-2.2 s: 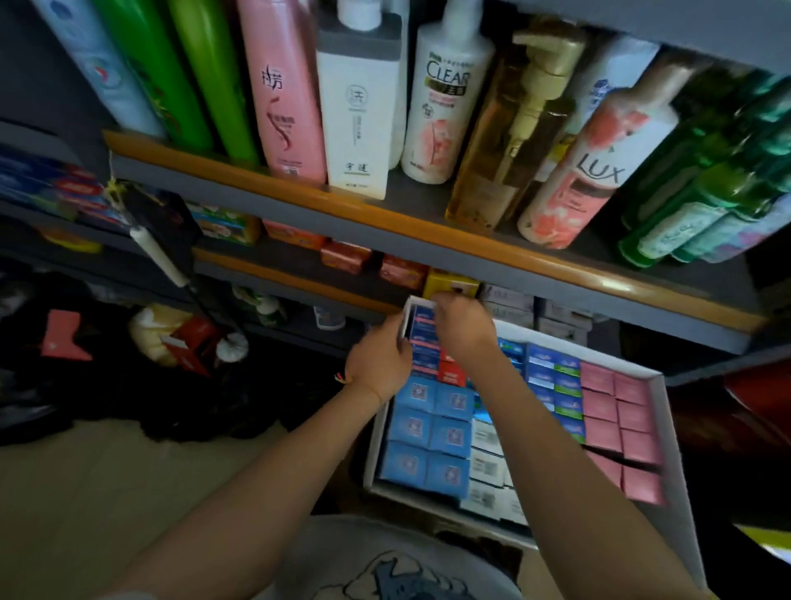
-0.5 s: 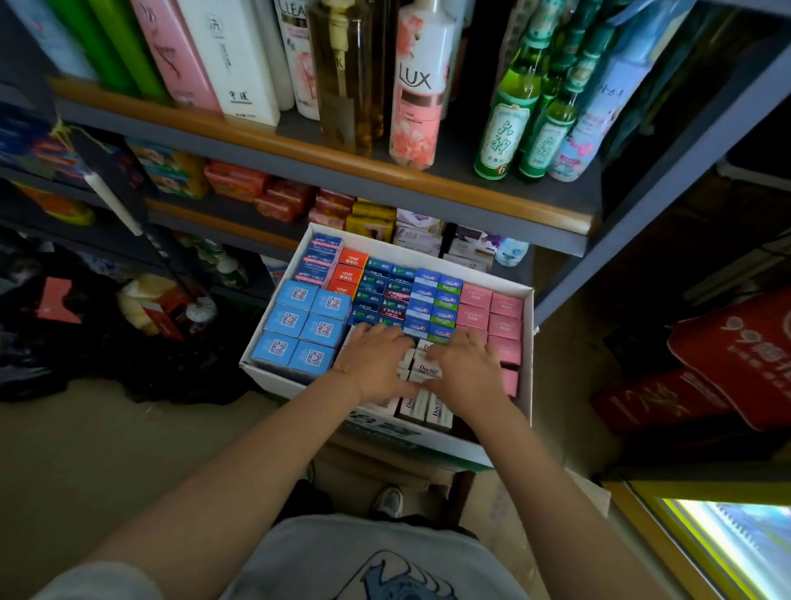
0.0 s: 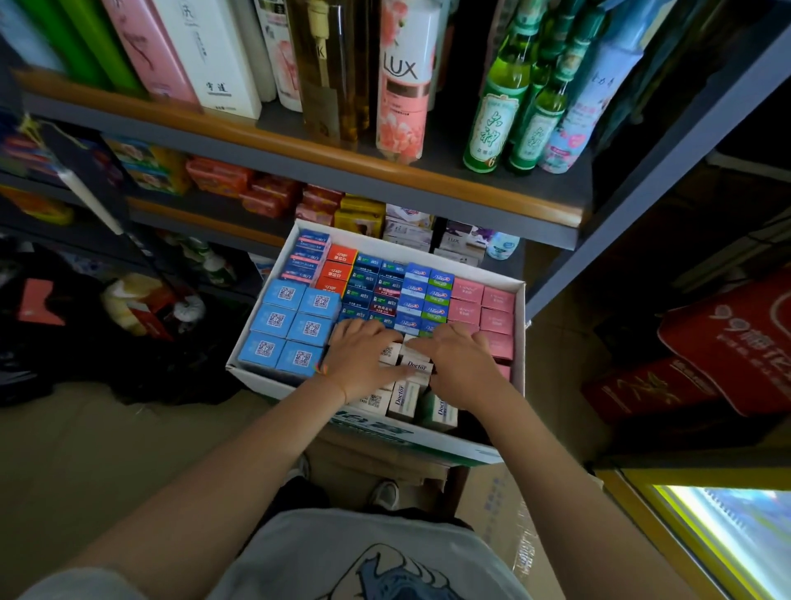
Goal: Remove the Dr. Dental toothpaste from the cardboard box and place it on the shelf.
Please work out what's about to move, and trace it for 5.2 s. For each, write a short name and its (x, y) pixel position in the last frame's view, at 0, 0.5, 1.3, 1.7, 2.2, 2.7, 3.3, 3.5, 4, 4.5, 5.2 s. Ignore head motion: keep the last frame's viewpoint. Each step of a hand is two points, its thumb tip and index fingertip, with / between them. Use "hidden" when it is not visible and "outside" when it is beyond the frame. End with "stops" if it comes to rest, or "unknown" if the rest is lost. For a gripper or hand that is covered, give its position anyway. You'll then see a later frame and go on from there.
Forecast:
white Doctor toothpaste box: (417, 364) (417, 368) (418, 368) (420, 319) (355, 327) (350, 328) (82, 328) outside outside outside outside
white Doctor toothpaste box: hidden hidden hidden hidden hidden (419, 323) (156, 322) outside outside outside outside
left hand: (419, 364)/(403, 332) (414, 364)/(397, 331) (424, 372)/(405, 328) (430, 354)/(432, 321) (380, 304)/(380, 300) (359, 276)/(379, 297) (90, 264)/(165, 268) outside outside outside outside
right hand: (429, 370)/(404, 337) (438, 367)/(412, 342) (435, 374)/(410, 363) (446, 303)/(400, 261) (449, 392)/(435, 365) (412, 310)/(414, 276) (138, 198)/(159, 213) outside outside outside outside

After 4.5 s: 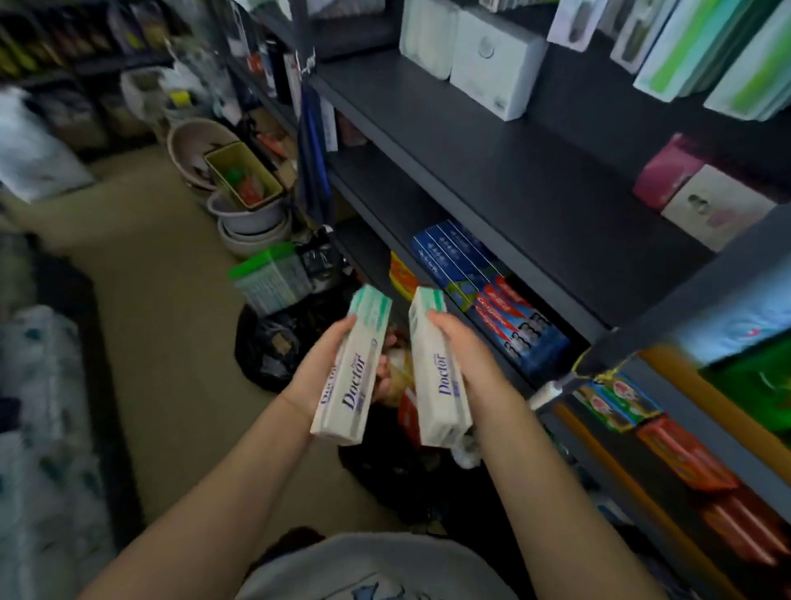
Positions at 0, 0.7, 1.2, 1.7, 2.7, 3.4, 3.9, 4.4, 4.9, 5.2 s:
white Doctor toothpaste box: (352, 366) (350, 255) (359, 217) (363, 221) (442, 232) (460, 225) (463, 230) hidden hidden hidden
white Doctor toothpaste box: (439, 367) (373, 275) (355, 246) (356, 244) (435, 252) (455, 242) (459, 243) (466, 249) stops
left hand: (366, 320)/(396, 344) (384, 261)/(387, 267) (323, 195)/(351, 223) (346, 207)/(381, 224) (419, 251)/(416, 242) (434, 271)/(440, 238) (433, 281)/(441, 241) (428, 269)/(435, 268) (655, 596)/outside outside
right hand: (421, 318)/(414, 339) (392, 264)/(400, 209) (347, 261)/(372, 244) (343, 250)/(375, 237) (434, 260)/(467, 236) (455, 247)/(480, 227) (464, 265)/(479, 238) (435, 300)/(435, 300) outside outside

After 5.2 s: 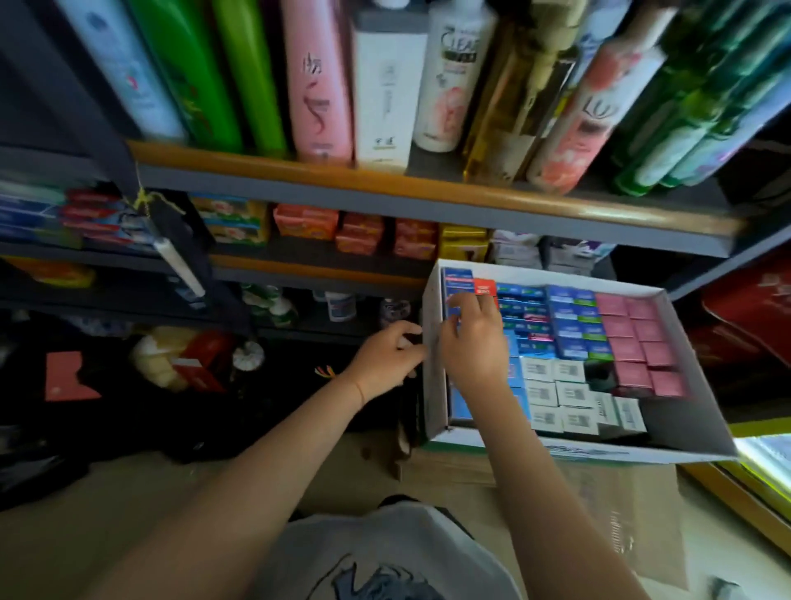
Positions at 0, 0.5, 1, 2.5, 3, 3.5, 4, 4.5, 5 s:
white Doctor toothpaste box: (629, 414) (629, 414) hidden (379, 512) (115, 419) outside outside outside (8, 180)
white Doctor toothpaste box: (603, 408) (603, 408) (603, 408) (302, 569) (58, 484) outside outside outside outside
left hand: (430, 341)/(428, 331) (518, 399)/(513, 361) (614, 419)/(586, 401) (275, 537)/(305, 491) unknown
right hand: (455, 316)/(453, 304) (547, 396)/(540, 374) (606, 432)/(599, 387) (300, 474)/(301, 471) unknown

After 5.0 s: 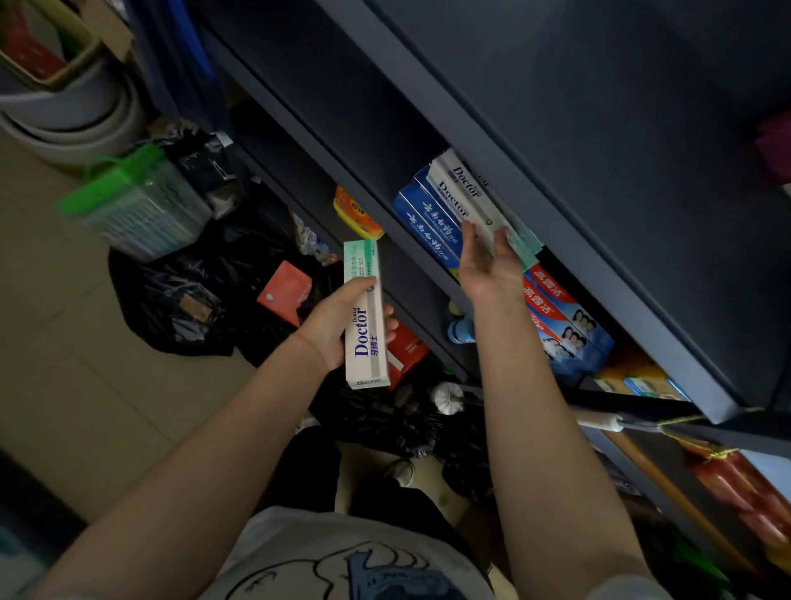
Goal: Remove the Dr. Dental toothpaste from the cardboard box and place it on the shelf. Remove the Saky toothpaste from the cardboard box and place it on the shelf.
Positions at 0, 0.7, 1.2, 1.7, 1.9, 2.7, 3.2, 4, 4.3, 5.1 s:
white Doctor toothpaste box: (365, 314) (393, 288) (464, 239) (471, 226) (469, 229) (467, 224) (468, 224) (472, 230) stops
left hand: (379, 283)/(386, 293) (397, 260)/(419, 275) (406, 218)/(412, 218) (438, 215)/(433, 200) (450, 229)/(422, 198) (482, 267)/(464, 234) (458, 245)/(440, 190) (644, 519)/(660, 533) outside outside
right hand: (496, 225)/(477, 232) (388, 273)/(387, 296) (471, 231)/(451, 236) (499, 238)/(457, 255) (509, 280)/(508, 299) (499, 287)/(502, 273) (464, 300)/(495, 246) (715, 570)/(697, 550) outside outside

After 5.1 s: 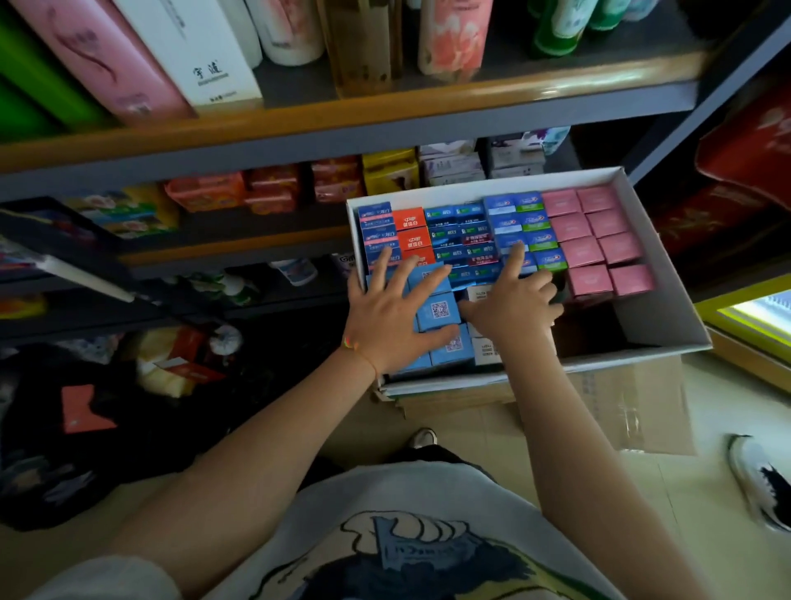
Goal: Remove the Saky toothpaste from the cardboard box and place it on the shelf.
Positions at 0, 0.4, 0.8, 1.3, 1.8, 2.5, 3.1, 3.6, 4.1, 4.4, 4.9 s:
teal Saky toothpaste box: hidden hidden (435, 114) (133, 293) outside outside outside outside outside outside outside
purple Saky toothpaste box: (480, 294) (481, 265) (359, 174) (90, 367) outside outside outside outside outside outside outside
left hand: (456, 325)/(442, 264) (459, 327)/(443, 262) (367, 205)/(391, 190) (116, 294)/(123, 273) outside outside outside outside outside outside outside
right hand: (458, 302)/(525, 244) (453, 268)/(541, 207) (336, 208)/(414, 36) outside/(31, 137) outside outside outside outside outside outside outside

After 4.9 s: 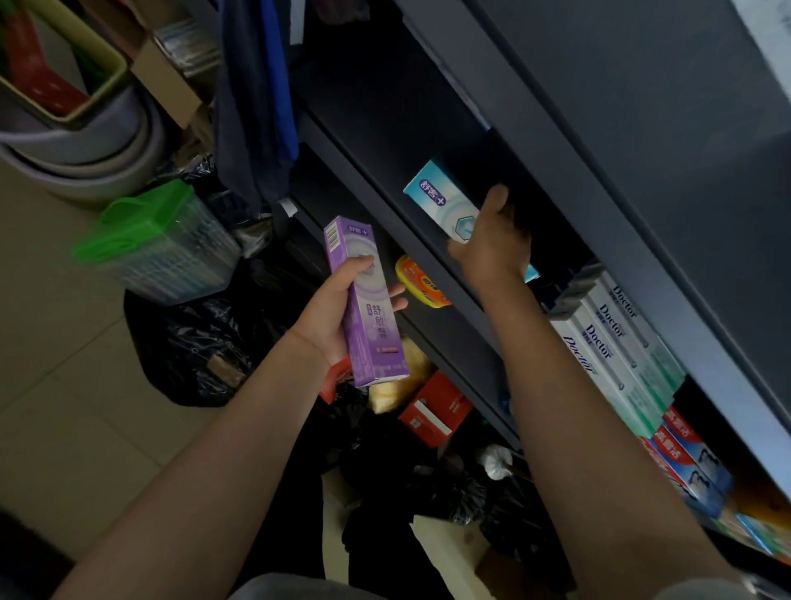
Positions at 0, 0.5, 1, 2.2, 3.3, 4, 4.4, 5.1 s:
teal Saky toothpaste box: (467, 223) (477, 232) (491, 227) (491, 227) (491, 227) hidden hidden hidden
purple Saky toothpaste box: (366, 302) (379, 307) (432, 297) (471, 249) (511, 299) hidden hidden hidden
left hand: (376, 265)/(381, 262) (363, 246)/(393, 263) (401, 287)/(413, 277) (456, 235)/(424, 194) (490, 463)/(503, 471) outside outside outside
right hand: (452, 245)/(492, 198) (458, 232)/(487, 207) (443, 300)/(425, 292) (491, 277)/(488, 280) (525, 506)/(518, 505) outside outside outside

